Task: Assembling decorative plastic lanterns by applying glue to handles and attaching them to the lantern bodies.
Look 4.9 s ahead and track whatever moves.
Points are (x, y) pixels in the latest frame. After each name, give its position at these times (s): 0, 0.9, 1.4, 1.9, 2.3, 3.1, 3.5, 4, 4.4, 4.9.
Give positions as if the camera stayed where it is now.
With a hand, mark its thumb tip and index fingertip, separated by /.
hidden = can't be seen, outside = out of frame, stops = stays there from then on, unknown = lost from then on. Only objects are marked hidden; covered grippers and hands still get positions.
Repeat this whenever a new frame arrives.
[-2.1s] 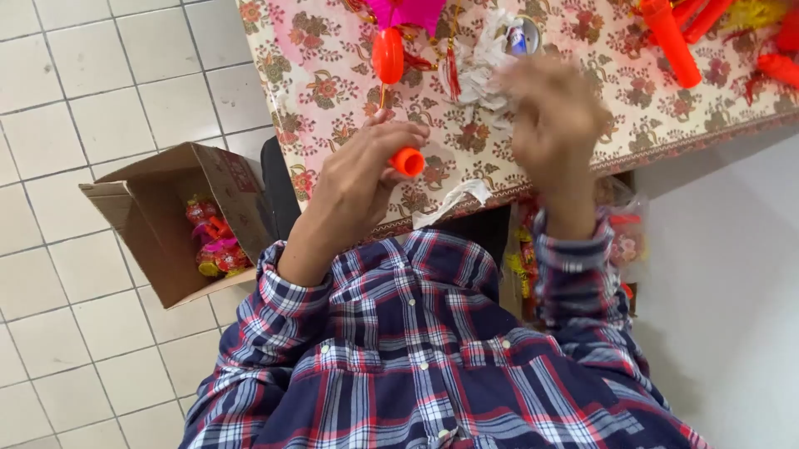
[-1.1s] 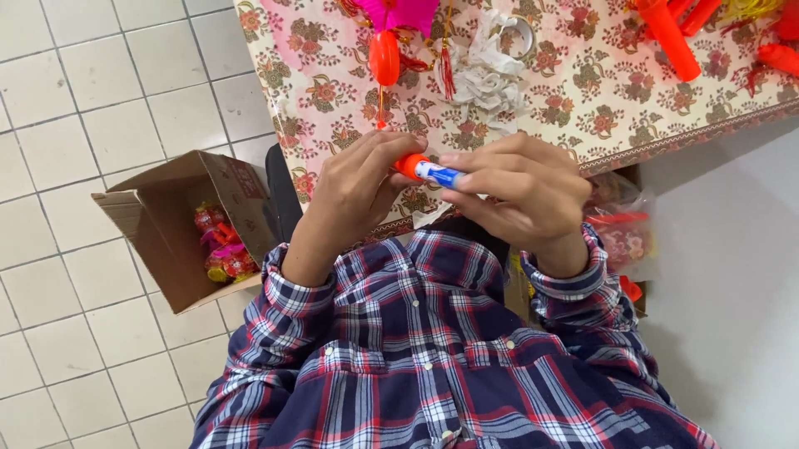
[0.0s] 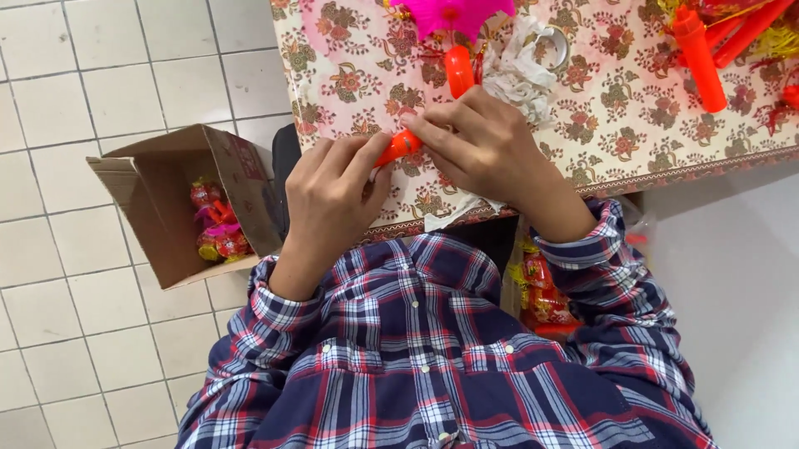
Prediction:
orange tube handle: (385, 152) (379, 156) (392, 145) (388, 144) (380, 147) (383, 143) (386, 146) (385, 158) (392, 162) (313, 116)
red lantern with pink roof: (452, 12) (469, 26) (480, 36) (464, 47) (465, 39) (466, 32) (473, 20) (477, 18) (486, 15) (418, 20)
left hand: (389, 157)/(388, 135) (399, 162)/(390, 136) (395, 151)/(391, 117) (389, 152)/(374, 129) (393, 154)/(374, 130) (375, 147)/(370, 132) (381, 152)/(378, 134) (416, 172)/(374, 117) (405, 168)/(390, 146) (305, 137)/(325, 114)
right hand: (420, 140)/(406, 122) (412, 155)/(408, 138) (422, 138)/(424, 129) (424, 132)/(423, 131) (423, 133)/(423, 129) (418, 134)/(418, 126) (424, 132)/(421, 129) (426, 146)/(421, 134) (425, 165)/(419, 133) (501, 47)/outside

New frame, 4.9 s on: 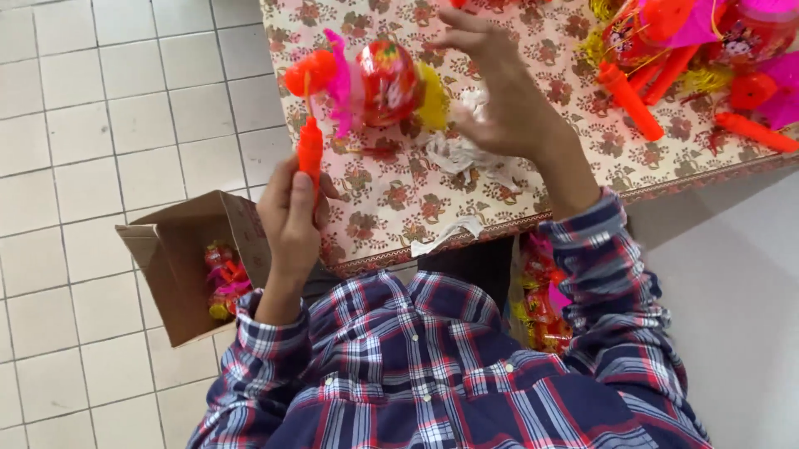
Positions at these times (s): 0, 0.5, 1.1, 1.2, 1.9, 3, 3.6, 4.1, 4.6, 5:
orange tube handle: (310, 160) (306, 161) (306, 151) (307, 153) (320, 154) (355, 165) (390, 183) (387, 184) (390, 179) (391, 176)
red lantern with pink roof: (385, 84) (382, 67) (385, 76) (382, 81) (398, 89) (419, 49) stops
left hand: (303, 175)/(320, 159) (302, 163)/(316, 130) (300, 156)/(320, 147) (298, 158)/(324, 144) (317, 160)/(332, 146) (368, 170)/(356, 148) (403, 189)/(395, 173) (410, 199)/(384, 161) (405, 193)/(391, 168) (398, 187)/(393, 164)
right hand: (454, 99)/(434, 41) (376, 115)/(401, 29) (403, 105)/(416, 69) (396, 115)/(414, 63) (373, 133)/(439, 65) (438, 86)/(432, 34) (388, 149)/(405, 152) (389, 153)/(407, 152) (392, 148)/(407, 151) (392, 144)/(403, 148)

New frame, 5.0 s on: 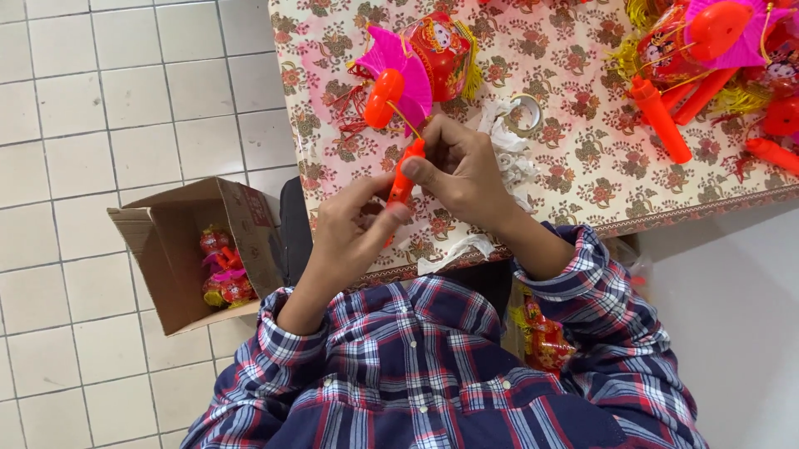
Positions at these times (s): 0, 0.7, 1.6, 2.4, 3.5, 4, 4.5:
orange tube handle: (399, 193) (397, 198) (394, 208) (391, 200) (394, 202) (404, 212) (406, 210)
blue and white battery: hidden hidden hidden hidden (415, 186) (541, 110) (540, 108)
left hand: (407, 206)/(402, 178) (410, 215)/(396, 172) (391, 199)/(394, 163) (398, 200)/(394, 172) (389, 209)/(399, 176) (392, 215)/(409, 195) (395, 213)/(410, 193)
right hand: (403, 162)/(415, 164) (401, 162)/(409, 163) (402, 153)/(402, 134) (408, 146)/(400, 135) (415, 198)/(395, 175) (567, 103)/(563, 96) (551, 108)/(559, 103)

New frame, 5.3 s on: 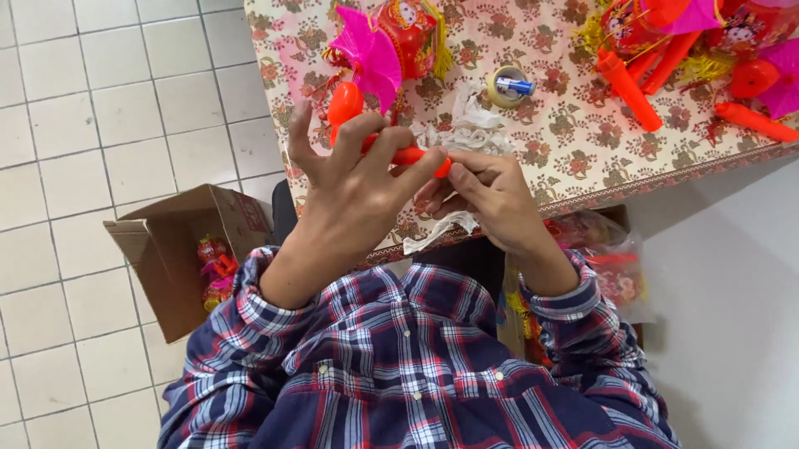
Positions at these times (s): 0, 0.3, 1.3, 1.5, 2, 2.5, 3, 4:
orange tube handle: (402, 153) (397, 141) (439, 144) (430, 140) (376, 155) (320, 158) (310, 191) (334, 189)
blue and white battery: hidden hidden hidden hidden (536, 87) (514, 75) (506, 75) (506, 75)
left hand: (411, 159)/(429, 157) (420, 163)/(427, 159) (448, 154)/(445, 134) (436, 134)/(427, 114) (345, 161)/(329, 148) (312, 176)/(291, 137) (293, 209)/(333, 208) (343, 196)/(343, 182)
right hand: (450, 172)/(424, 153) (450, 174)/(424, 156) (455, 162)/(431, 151) (453, 153)/(434, 148) (546, 90)/(560, 85) (522, 83)/(533, 77) (405, 171)/(397, 170) (374, 158)/(361, 138)

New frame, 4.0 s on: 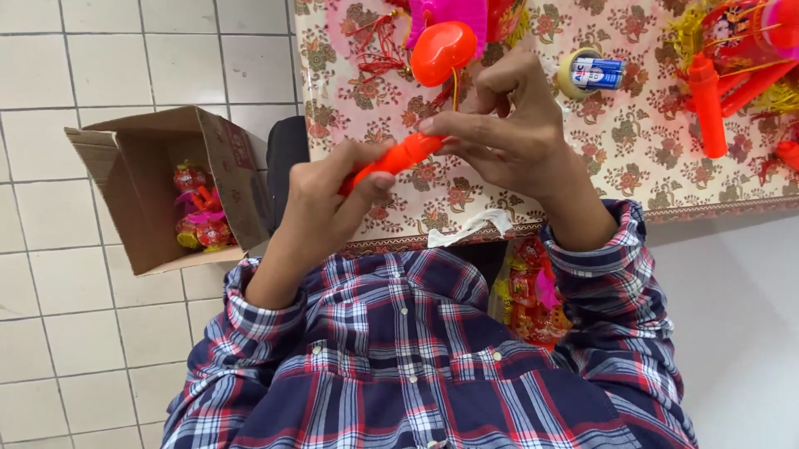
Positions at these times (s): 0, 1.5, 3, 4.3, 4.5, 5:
orange tube handle: (378, 170) (365, 157) (372, 152) (257, 118) (333, 144) (309, 59)
red lantern with pink roof: (474, 15) (474, 15) (474, 15) (441, 72) (430, 113) (393, 73)
left hand: (388, 181)/(387, 161) (374, 167)/(355, 139) (376, 158)/(371, 125) (244, 103)/(253, 63) (393, 183)/(338, 28) (372, 122)/(323, 48)
right hand: (432, 141)/(426, 116) (421, 149)/(427, 120) (413, 147)/(422, 118) (415, 140)/(453, 18) (414, 185)/(451, 52) (459, 231)/(457, 143)

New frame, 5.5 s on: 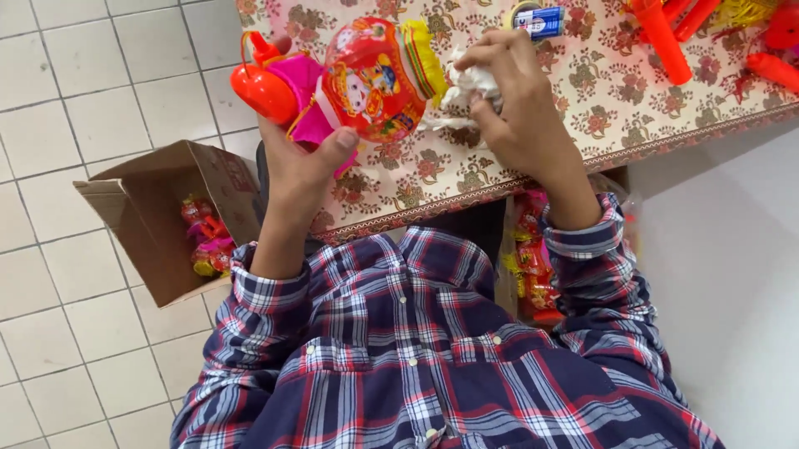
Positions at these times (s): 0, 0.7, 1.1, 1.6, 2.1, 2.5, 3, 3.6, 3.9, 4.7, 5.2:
orange tube handle: (265, 52) (313, 68) (337, 73) (343, 85) (353, 100) (329, 78) (325, 75) (318, 66) (318, 116) (316, 45) (320, 105)
red lantern with pink roof: (375, 82) (402, 101) (396, 127) (410, 135) (413, 140) (390, 112) (388, 112) (393, 102) (397, 106) (403, 98) (384, 84)
crumpled white tissue wad: (472, 82) (510, 80) (351, 104) (363, 83) (383, 78) (368, 125) (384, 127) (445, 113) (465, 98) (559, 83) (433, 85)
left hand: (353, 128)/(285, 49) (393, 157)/(351, 82) (417, 167)/(339, 58) (417, 181)/(347, 65) (421, 191)/(361, 77) (411, 170)/(335, 61) (406, 169)/(337, 61) (399, 148)/(332, 54) (387, 134)/(323, 49) (378, 103)/(352, 112) (363, 87)/(351, 101)
right hand: (476, 89)/(464, 66) (521, 55)/(515, 71) (401, 99)/(408, 85) (431, 75)/(417, 69) (420, 80)/(396, 63) (411, 117)/(390, 108) (392, 124)/(385, 71) (423, 108)/(407, 56) (441, 110)/(411, 56) (503, 99)/(523, 56) (394, 114)/(406, 25)

